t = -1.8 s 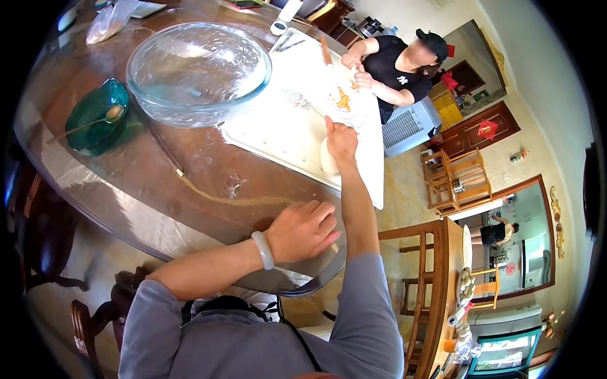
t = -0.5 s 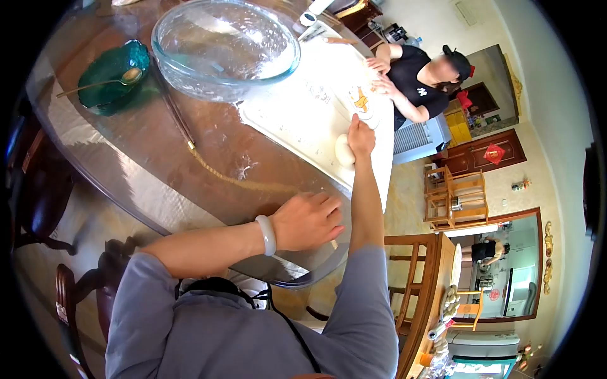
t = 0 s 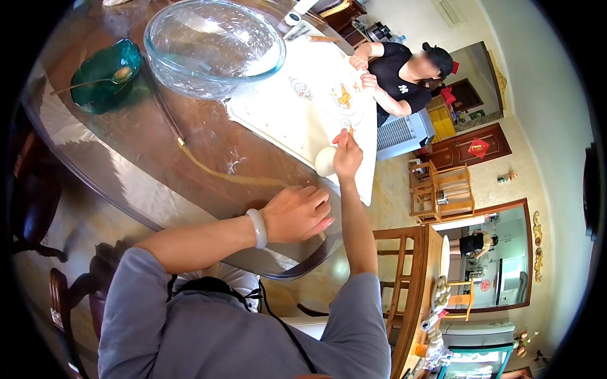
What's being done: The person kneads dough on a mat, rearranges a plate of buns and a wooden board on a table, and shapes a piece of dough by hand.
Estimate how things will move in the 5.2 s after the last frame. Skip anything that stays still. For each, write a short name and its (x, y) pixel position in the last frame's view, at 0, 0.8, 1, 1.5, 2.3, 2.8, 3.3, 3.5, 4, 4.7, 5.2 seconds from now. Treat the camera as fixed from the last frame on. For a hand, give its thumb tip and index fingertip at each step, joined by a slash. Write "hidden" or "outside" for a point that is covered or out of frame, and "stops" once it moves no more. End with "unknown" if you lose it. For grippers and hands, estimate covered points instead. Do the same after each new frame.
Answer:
ball of white dough: (327, 161) (322, 151) (324, 154) (322, 142) (319, 145) (306, 126) (309, 133) (310, 137) (304, 131) (320, 135) (310, 130)
right hand: (343, 131)/(336, 143) (330, 118)/(325, 130) (331, 130)/(330, 135) (322, 117)/(323, 128) (340, 124)/(338, 134) (307, 96)/(311, 105) (323, 104)/(323, 113) (331, 106)/(325, 125) (303, 94)/(308, 103) (329, 100)/(331, 119) (303, 103)/(311, 114)

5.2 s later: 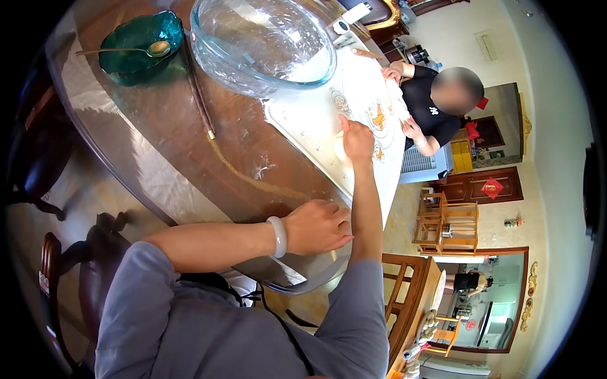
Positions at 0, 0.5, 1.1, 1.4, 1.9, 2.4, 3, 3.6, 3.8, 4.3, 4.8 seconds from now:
ball of white dough: (342, 147) (364, 156) (352, 156) (356, 150) (357, 168) (357, 150) (368, 179) (362, 159) (363, 159) (386, 209) (386, 209)
left hand: (345, 241)/(332, 232) (345, 240)/(335, 230) (345, 241)/(335, 232) (344, 239)/(335, 231) (342, 240)/(334, 230) (343, 241)/(331, 232) (344, 240)/(333, 230) (343, 239)/(330, 229) (346, 237)/(333, 227) (351, 224)/(338, 212) (370, 166)/(350, 173)
right hand: (341, 118)/(346, 130) (392, 133)/(372, 146) (358, 126)/(361, 139) (361, 119)/(365, 134) (362, 136)/(365, 155) (359, 118)/(359, 130) (372, 144)/(371, 163) (369, 132)/(371, 144) (357, 149)/(372, 142) (355, 249)/(378, 238) (353, 213)/(370, 201)

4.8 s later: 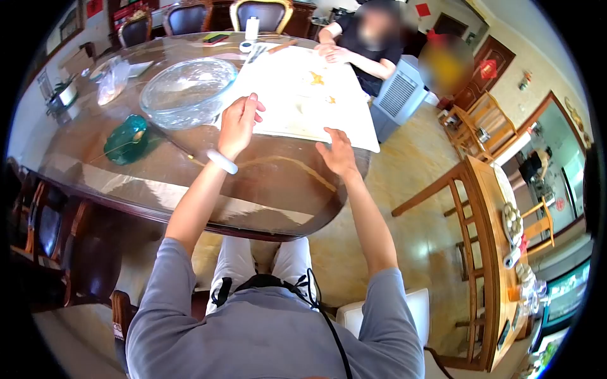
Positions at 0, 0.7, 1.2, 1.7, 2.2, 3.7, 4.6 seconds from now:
ball of white dough: (315, 115) (306, 104) (200, 145) (198, 146) (252, 136) (276, 117) (279, 116)
left hand: (253, 95)/(260, 112) (206, 97)/(211, 101) (186, 97)/(194, 100) (188, 97)/(194, 101) (194, 99)/(200, 102) (230, 107)/(228, 114) (247, 120)/(244, 125)
right hand: (319, 146)/(327, 129) (309, 107)/(316, 96) (223, 157)/(213, 141) (220, 154)/(210, 142) (279, 146)/(272, 131) (286, 105)/(289, 102) (275, 102)/(285, 110)

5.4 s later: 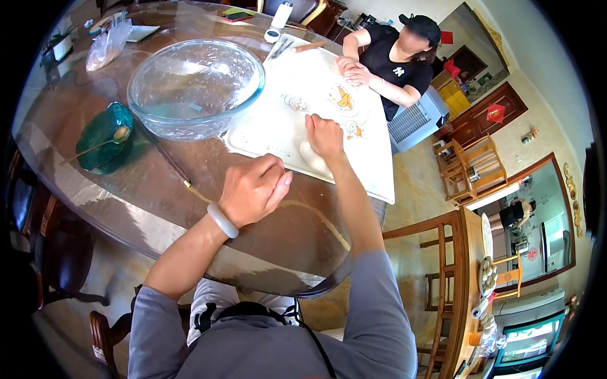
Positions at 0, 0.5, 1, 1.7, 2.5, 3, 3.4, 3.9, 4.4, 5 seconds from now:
ball of white dough: (314, 155) (320, 160) (306, 157) (283, 164) (293, 142) (292, 147) (290, 157) (289, 146) (293, 148) (288, 152)
left hand: (288, 176)/(278, 177) (279, 172)/(274, 172) (294, 187)/(279, 190) (306, 213)/(288, 212) (301, 206)/(284, 205) (302, 205)/(283, 205) (307, 210)/(290, 208) (305, 209)/(288, 208) (305, 209)/(286, 208) (303, 204)/(286, 203)
right hand: (307, 120)/(313, 126) (330, 111)/(323, 131) (311, 122)/(318, 130) (297, 127)/(308, 136) (288, 117)/(296, 121) (289, 110)/(295, 123) (304, 116)/(314, 129) (372, 80)/(375, 72) (286, 117)/(296, 130) (286, 115)/(299, 125)

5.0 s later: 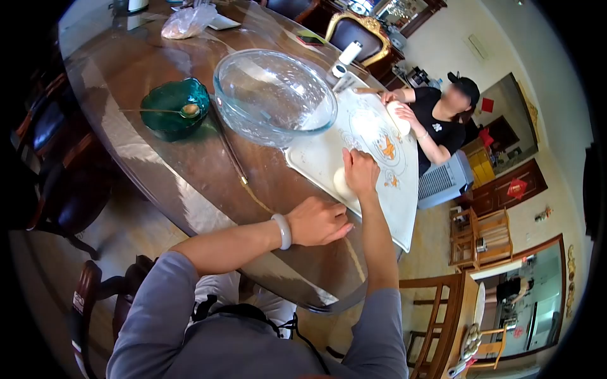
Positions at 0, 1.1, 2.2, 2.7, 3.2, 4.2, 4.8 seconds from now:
left hand: (347, 229)/(332, 224) (349, 232)/(334, 228) (348, 228)/(334, 224) (345, 218)/(346, 207) (344, 215)/(342, 204) (344, 218)/(337, 209) (342, 218)/(335, 210)
right hand: (346, 150)/(352, 162) (347, 154)/(344, 165) (369, 164)/(374, 173) (386, 148)/(377, 145) (458, 185)/(454, 157) (388, 190)/(398, 164) (344, 158)/(347, 167)

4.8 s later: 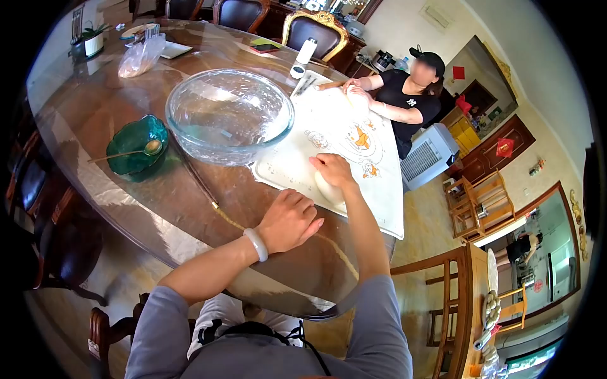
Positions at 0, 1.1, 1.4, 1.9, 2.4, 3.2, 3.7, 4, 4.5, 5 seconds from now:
ball of white dough: (328, 186) (318, 190) (323, 176) (344, 185) (347, 190) (351, 195) (346, 184) (350, 182) (364, 196) (360, 196)
left hand: (317, 223)/(309, 216) (320, 228)/(307, 224) (323, 236)/(310, 231) (320, 228)/(308, 224) (322, 234)/(311, 229) (324, 231)/(312, 226) (325, 239)/(316, 232) stops
right hand: (313, 159)/(319, 168) (314, 170)/(320, 176) (318, 150)/(323, 158) (346, 156)/(354, 167) (342, 167)/(347, 170) (356, 167)/(361, 178) (345, 153)/(351, 163) (347, 155)/(351, 163) (368, 176)/(373, 179) (362, 168)/(366, 178)

